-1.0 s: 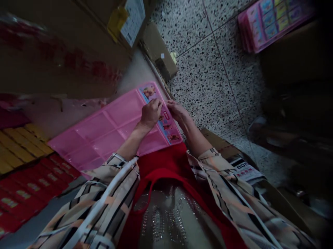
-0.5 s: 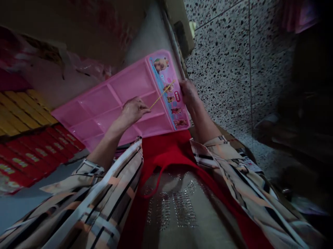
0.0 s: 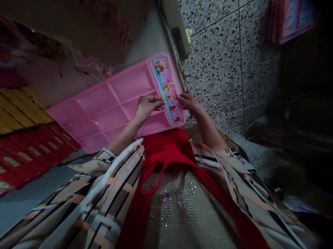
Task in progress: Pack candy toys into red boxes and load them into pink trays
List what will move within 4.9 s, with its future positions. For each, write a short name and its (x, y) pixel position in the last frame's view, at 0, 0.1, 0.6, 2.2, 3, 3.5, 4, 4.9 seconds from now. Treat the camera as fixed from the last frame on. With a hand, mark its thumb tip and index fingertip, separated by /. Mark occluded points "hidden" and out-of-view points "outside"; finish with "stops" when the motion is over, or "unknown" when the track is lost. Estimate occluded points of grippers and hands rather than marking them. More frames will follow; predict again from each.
pink compartment tray: (120, 109) (120, 110) (127, 108) (128, 117) (95, 130) stops
red candy toy box: hidden hidden hidden hidden outside outside (69, 128) (111, 103)
red candy toy box: hidden hidden hidden hidden hidden outside (29, 145) (26, 116)
red candy toy box: hidden hidden hidden hidden hidden (27, 169) (75, 129) (80, 128)
left hand: (164, 103)/(162, 102) (167, 102)/(164, 103) (176, 107)/(174, 109) (116, 129)/(104, 126) outside/(12, 185) outside (79, 142)/(64, 147) (112, 113)/(102, 104)

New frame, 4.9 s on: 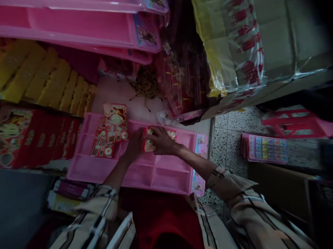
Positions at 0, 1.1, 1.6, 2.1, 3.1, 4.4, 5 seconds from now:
red candy toy box: (159, 139) (182, 142) (178, 141) stops
red candy toy box: (116, 121) (116, 121) (105, 111) (150, 160) (167, 162) (174, 160) (174, 160)
red candy toy box: (104, 140) (104, 140) (104, 140) (104, 140) (104, 140) (98, 135) (153, 185)
left hand: (150, 145)/(148, 133) (151, 148)/(146, 132) (148, 148)/(145, 134) (144, 140)/(146, 132) (150, 146)/(146, 132) (148, 146)/(145, 132) (140, 157)/(142, 149)
right hand: (156, 147)/(145, 136) (160, 135)/(160, 124) (102, 102)/(123, 92) (140, 172)/(131, 160) (148, 171)/(147, 159) (86, 127)/(105, 112) (137, 203)/(135, 188)

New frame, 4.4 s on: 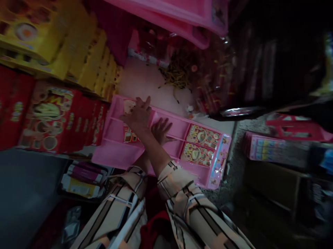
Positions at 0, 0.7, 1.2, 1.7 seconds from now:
red candy toy box: (133, 122) (181, 175) (194, 171) (201, 169)
left hand: (175, 138)/(173, 124) (166, 148)/(168, 140) (164, 147)/(167, 139) (167, 148)/(168, 139)
right hand: (121, 113)/(139, 98) (171, 191)/(168, 178) (179, 183)/(179, 174) (178, 170)/(181, 157)

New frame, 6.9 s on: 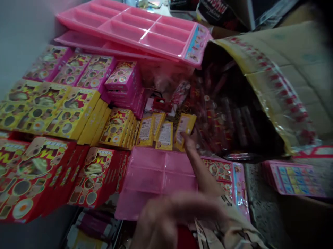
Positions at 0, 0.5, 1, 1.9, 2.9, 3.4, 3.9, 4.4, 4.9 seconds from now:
yellow candy toy box: (184, 130) (182, 165) (180, 180) (188, 167) (192, 167) stops
yellow candy toy box: (165, 136) (165, 136) (165, 136) (165, 136) (171, 158) (182, 193) (184, 186) (193, 189) (191, 187)
right hand: (182, 134)/(184, 129) (179, 175)/(177, 167) (171, 189)/(160, 176) (167, 162)/(165, 155) (176, 176)/(174, 164) (168, 204)/(171, 179) (168, 195)/(166, 181) (170, 182)/(169, 171) (150, 140)/(158, 139)

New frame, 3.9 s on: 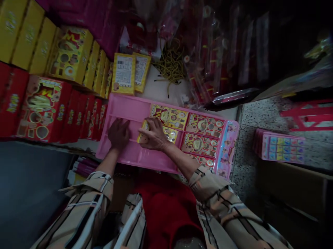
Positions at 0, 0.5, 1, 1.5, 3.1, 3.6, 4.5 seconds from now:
yellow candy toy box: (159, 135) (168, 139) stops
yellow candy toy box: (124, 73) (124, 73) (122, 74) (121, 105) (171, 155) (153, 152) (153, 152)
pink candy toy box: outside outside outside outside outside outside (117, 6)
left hand: (128, 129)/(129, 121) (130, 132)/(131, 123) (112, 103)/(114, 100) (122, 110)/(121, 104) (139, 134)/(142, 124) (126, 121)/(129, 115) (121, 122)/(125, 118)
right hand: (141, 143)/(139, 130) (146, 133)/(145, 122) (122, 85)/(134, 86) (139, 111)/(144, 102) (144, 149)/(147, 137) unknown

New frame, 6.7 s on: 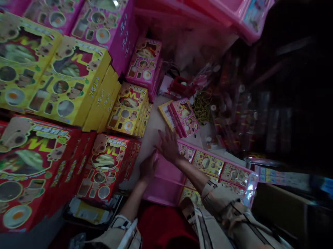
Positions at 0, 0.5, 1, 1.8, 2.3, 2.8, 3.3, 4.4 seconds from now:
pink candy toy box: (180, 150) (182, 157) stops
pink candy toy box: (185, 116) (174, 117) (166, 171) (174, 176) stops
pink candy toy box: (178, 122) (178, 122) (178, 122) (178, 122) (164, 156) (162, 197) (171, 192) (158, 195)
left hand: (157, 159)/(155, 150) (152, 175)/(149, 166) (150, 176)/(149, 168) (152, 183)/(152, 171) (150, 186)/(148, 187) (151, 187)/(149, 187) (151, 187)/(149, 189) (144, 199)/(139, 193)
right hand: (157, 142)/(160, 130) (164, 124)/(175, 106) (153, 179)/(151, 163) (161, 145)/(169, 133) (154, 166)/(159, 142) (152, 206)/(147, 194) (151, 186)/(150, 176) (188, 173)/(189, 162)

